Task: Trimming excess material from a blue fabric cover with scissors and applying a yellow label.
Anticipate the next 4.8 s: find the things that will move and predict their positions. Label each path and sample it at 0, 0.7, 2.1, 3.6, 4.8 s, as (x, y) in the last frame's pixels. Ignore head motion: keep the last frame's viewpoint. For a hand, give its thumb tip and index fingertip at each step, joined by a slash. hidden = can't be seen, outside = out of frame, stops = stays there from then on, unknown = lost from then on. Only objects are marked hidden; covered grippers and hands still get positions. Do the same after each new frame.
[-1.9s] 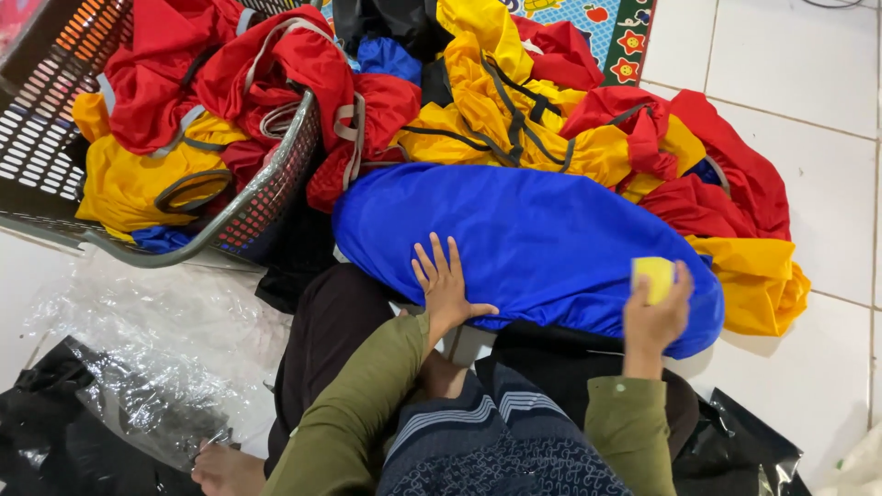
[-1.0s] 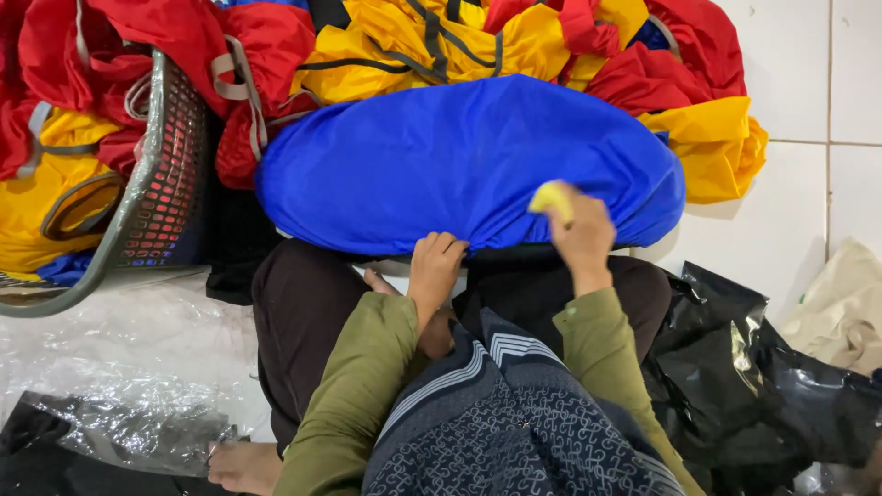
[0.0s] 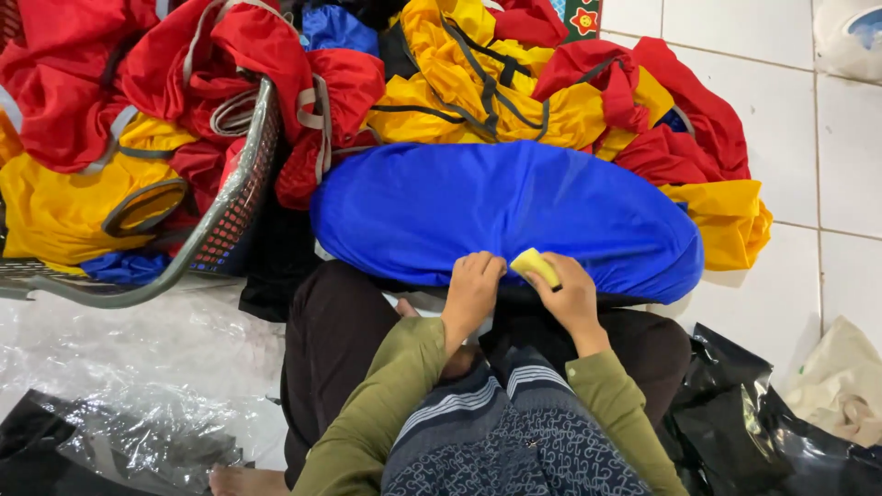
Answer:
blue fabric seat cover: (507, 218) (512, 226) (512, 235) stops
yellow sponge: (535, 267) (537, 197) (464, 263) (698, 268) (612, 238)
left hand: (507, 270)/(501, 270) (481, 311)/(480, 312) (478, 324)/(480, 322) (474, 324)/(477, 326) (477, 323)/(479, 319)
right hand: (536, 270)/(550, 252) (540, 208)/(550, 196) (474, 263)/(477, 247) (683, 266)/(700, 272) (596, 245)/(621, 243)

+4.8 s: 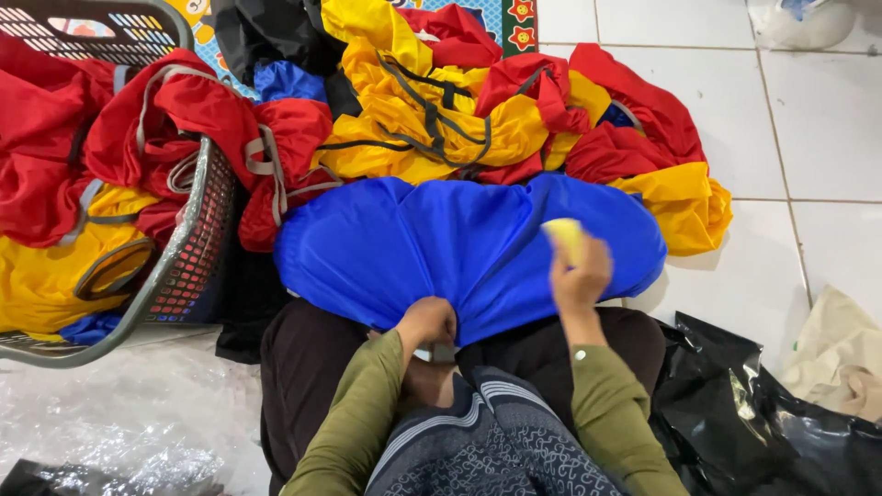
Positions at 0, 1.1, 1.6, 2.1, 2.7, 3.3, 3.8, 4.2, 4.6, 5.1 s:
yellow sponge: (564, 237) (622, 227) (554, 226) (359, 254) (635, 235) (529, 239) (365, 251) (629, 235) (458, 269) (467, 267)
left hand: (451, 338)/(453, 334) (409, 284)/(403, 270) (360, 248)/(317, 226) (318, 237)/(279, 233) (304, 240)/(278, 227) (305, 239)/(280, 227) (306, 240)/(282, 229) (269, 251)/(277, 250) (254, 235)/(274, 245) (263, 233)/(274, 247)
right hand: (550, 246)/(572, 240) (604, 232)/(626, 228) (557, 235)/(570, 230) (358, 261)/(373, 247) (617, 239)/(634, 244) (526, 247)/(541, 250) (370, 257)/(386, 249) (623, 234)/(642, 241) (461, 270)/(480, 269) (462, 272)/(481, 277)

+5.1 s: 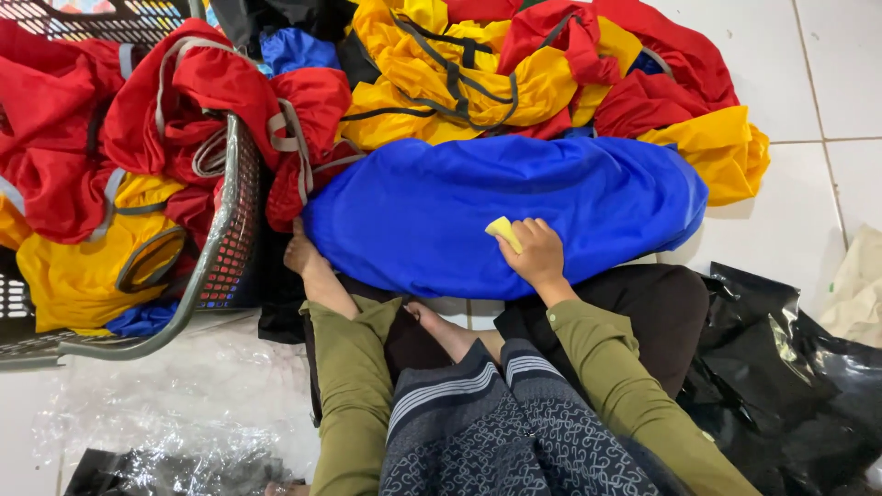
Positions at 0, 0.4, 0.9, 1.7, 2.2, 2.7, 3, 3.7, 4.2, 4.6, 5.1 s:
blue fabric seat cover: (503, 209) (505, 208) (534, 209) (609, 216) (543, 215) (532, 200) (539, 193) (609, 76) (548, 163) (552, 131) (500, 184)
yellow sponge: (503, 231) (504, 230) (531, 221) (803, 212) (799, 194) (765, 199) (744, 202) (788, 177) (827, 155) (846, 190) (752, 233)
left hand: (289, 214)/(300, 228) (302, 213)/(313, 234) (361, 230)/(331, 228) (440, 228)/(439, 227) (355, 182)/(336, 174) (402, 227)/(397, 228) (351, 210)/(357, 197) (222, 171)/(197, 167) (309, 151)/(306, 172) (302, 193)/(296, 194) (301, 240)/(298, 238)
right hand: (498, 237)/(518, 241) (498, 235)/(518, 238) (535, 226)/(551, 222) (804, 200)/(800, 208) (792, 197)/(827, 173) (685, 208)/(689, 209) (737, 204)/(735, 210) outside (821, 172)/(806, 147) (847, 182)/(838, 179) (718, 228)/(720, 220)

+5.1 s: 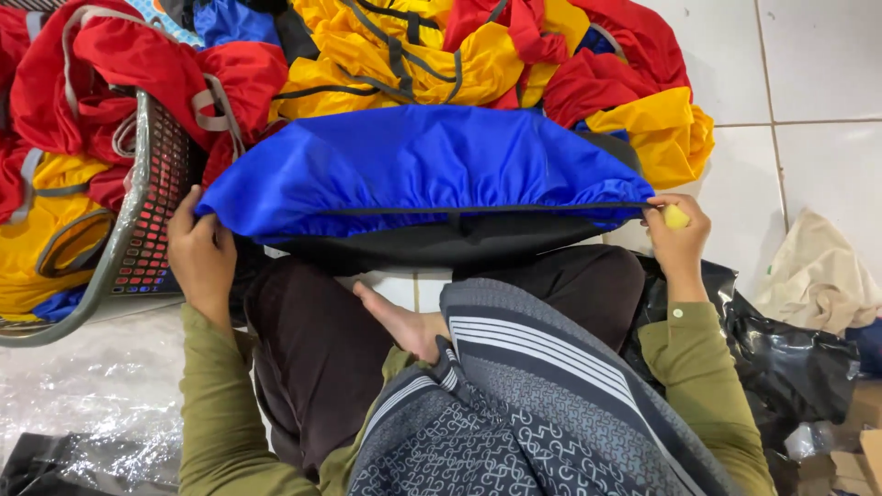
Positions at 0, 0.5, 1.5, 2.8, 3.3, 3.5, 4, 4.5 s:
yellow sponge: (675, 216) (645, 246) (588, 211) (528, 163) (469, 186) (573, 129) (525, 148) (508, 144)
left hand: (224, 221)/(221, 218) (482, 259)/(491, 220) (533, 243)/(551, 227) (489, 260)/(503, 219) (485, 247)/(498, 225) (483, 243)/(500, 221) (479, 239)/(487, 214) (476, 241)/(475, 228)
right hand: (646, 211)/(646, 204) (629, 232)/(649, 214) (582, 215)/(604, 188) (530, 166)/(533, 155) (469, 195)/(469, 173) (549, 133)/(573, 115) (517, 156)/(530, 141) (505, 156)/(514, 140)

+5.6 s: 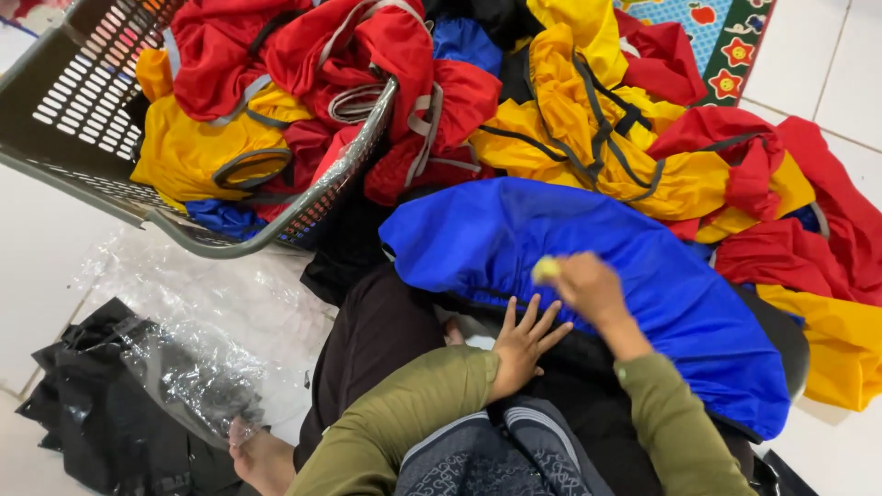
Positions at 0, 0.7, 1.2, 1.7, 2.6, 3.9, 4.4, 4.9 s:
yellow sponge: (547, 271) (631, 257) (539, 289) (538, 260) (557, 217) (584, 207) (488, 234) (440, 240)
left hand: (543, 374)/(571, 327) (553, 316)/(551, 321) (530, 322)/(513, 267) (523, 319)/(490, 247) (524, 319)/(492, 248) (487, 271)/(462, 215) (422, 257)/(397, 240) (396, 237)/(384, 237)
right hand: (553, 275)/(562, 264) (620, 254)/(642, 259) (537, 297)/(554, 284) (540, 265)/(558, 258) (547, 220)/(569, 224) (571, 207)/(590, 211) (485, 239)/(505, 234) (436, 248)/(458, 241)

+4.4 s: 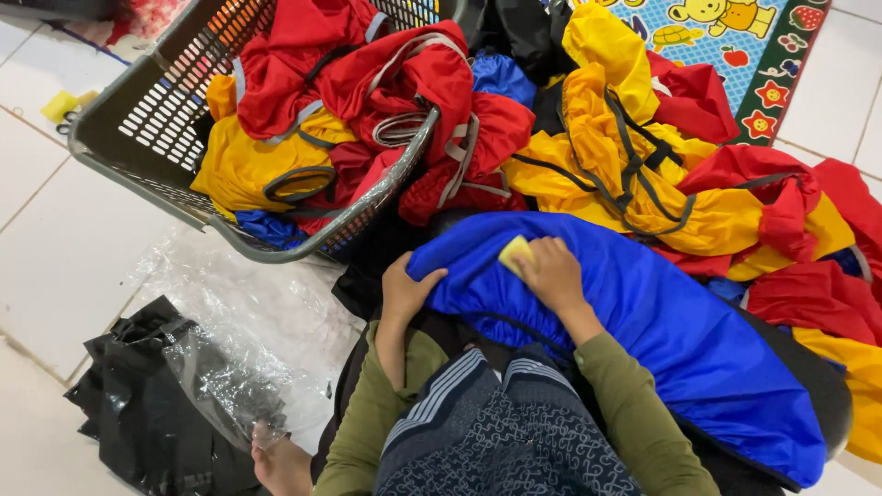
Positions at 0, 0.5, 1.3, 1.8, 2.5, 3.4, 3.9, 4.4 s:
blue fabric seat cover: (627, 317) (623, 315) (617, 306) (621, 306) (615, 305) (656, 323) (708, 272) (680, 214)
yellow sponge: (515, 254) (469, 256) (495, 221) (506, 207) (480, 280) (584, 279) hidden hidden
left hand: (450, 271)/(427, 254) (427, 250)/(415, 250) (422, 244)/(419, 242) (419, 247)/(423, 241) (415, 243)/(419, 241) (504, 325)/(504, 281) (570, 309)/(519, 271) (491, 205)/(508, 181)
right hand: (513, 258)/(532, 255) (465, 263)/(486, 258) (490, 225)/(508, 227) (495, 212)/(514, 217) (477, 284)/(501, 279) (552, 283)/(554, 277) (697, 359)/(790, 363) outside

